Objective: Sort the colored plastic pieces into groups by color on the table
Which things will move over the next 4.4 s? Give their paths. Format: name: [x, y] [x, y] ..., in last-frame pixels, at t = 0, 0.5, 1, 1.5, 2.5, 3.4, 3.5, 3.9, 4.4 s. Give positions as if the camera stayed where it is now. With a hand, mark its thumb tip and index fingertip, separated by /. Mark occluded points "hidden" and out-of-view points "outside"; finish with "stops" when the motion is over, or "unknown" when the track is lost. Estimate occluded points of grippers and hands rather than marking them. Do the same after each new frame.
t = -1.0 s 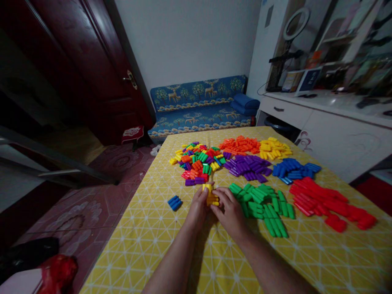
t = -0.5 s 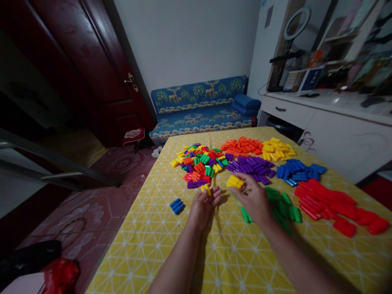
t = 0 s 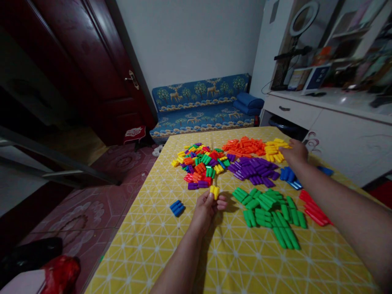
purple plastic pieces: [197, 185] [197, 185] [197, 185] [197, 185] [212, 188] [214, 192] [214, 192] [214, 193] [207, 207]
left hand: [216, 191]/[219, 194] [216, 192]/[221, 199] [219, 193]/[222, 194] [198, 194]/[199, 186] [207, 186]/[212, 187] [208, 188]/[211, 187] [208, 188]/[211, 188] [200, 189]/[200, 180] [197, 185]/[199, 181]
right hand: [275, 143]/[281, 138] [219, 189]/[215, 183] [249, 157]/[253, 146] [217, 196]/[217, 188] [213, 196]/[216, 180] [210, 195]/[213, 188] [210, 195]/[212, 189] [212, 193]/[213, 191] [198, 212]/[201, 205]

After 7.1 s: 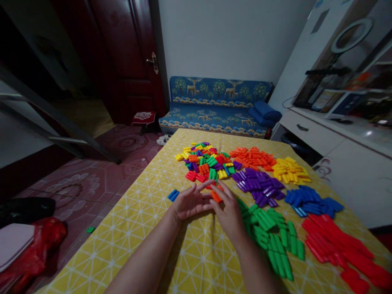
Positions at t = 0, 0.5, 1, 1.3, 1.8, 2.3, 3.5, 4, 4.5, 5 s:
orange plastic piece: [216, 195] [240, 192] [251, 193] [246, 193] [250, 164] [253, 142] stops
bunch of red plastic pieces: hidden hidden hidden hidden hidden [207, 183] hidden hidden [202, 206] [203, 206]
red plastic pieces: [191, 176] [191, 176] [191, 176] [191, 176] [191, 176] [191, 176] hidden hidden [198, 189] [198, 189]
left hand: [198, 184]/[214, 182] [199, 186]/[216, 184] [200, 186]/[216, 185] [200, 186]/[216, 185] [204, 190]/[216, 187] [202, 187]/[200, 196] [203, 191]/[205, 183] [204, 192]/[205, 179] [200, 190]/[203, 189] [201, 192]/[201, 183]
right hand: [213, 198]/[211, 184] [233, 192]/[237, 184] [251, 194]/[253, 184] [245, 196]/[250, 185] [249, 162]/[253, 156] [209, 190]/[206, 173] [204, 214]/[200, 190] [209, 211]/[209, 189] [205, 211]/[207, 187] [204, 211]/[202, 199]

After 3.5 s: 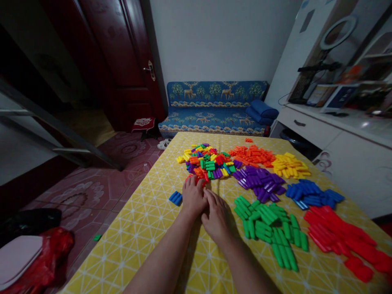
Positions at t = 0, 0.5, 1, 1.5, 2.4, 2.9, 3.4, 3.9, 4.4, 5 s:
bunch of red plastic pieces: hidden hidden [205, 205] [206, 205] [215, 191] [221, 193] [343, 236] [345, 245] hidden hidden
red plastic pieces: hidden hidden [200, 189] [201, 189] [199, 207] [201, 211] [198, 201] [198, 200] [201, 195] [212, 200]
left hand: [205, 191]/[207, 183] [207, 192]/[207, 180] [203, 190]/[205, 189] [204, 192]/[204, 184] [209, 186]/[212, 192] [212, 189]/[214, 181] [204, 182]/[208, 180] [203, 181]/[209, 181] [189, 176]/[207, 176] [197, 184]/[219, 184]
right hand: [208, 213]/[203, 190] [213, 210]/[212, 188] [209, 210]/[209, 187] [208, 210]/[206, 198] [214, 196]/[218, 184] [220, 195]/[219, 189] [328, 229]/[341, 219] [318, 232]/[329, 223] [199, 206]/[202, 193] [206, 202]/[212, 190]

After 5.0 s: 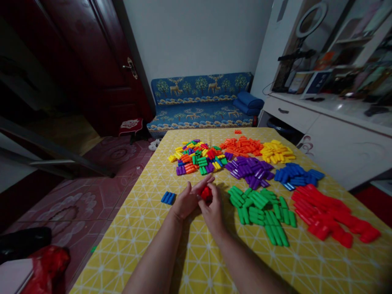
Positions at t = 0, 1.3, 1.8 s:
red plastic pieces: [206, 194] [304, 201] hidden
left hand: [189, 180]/[211, 177] [198, 182]/[210, 177] [199, 182]/[211, 177]
right hand: [201, 196]/[205, 184] [296, 198]/[298, 198] [285, 187]/[283, 175]

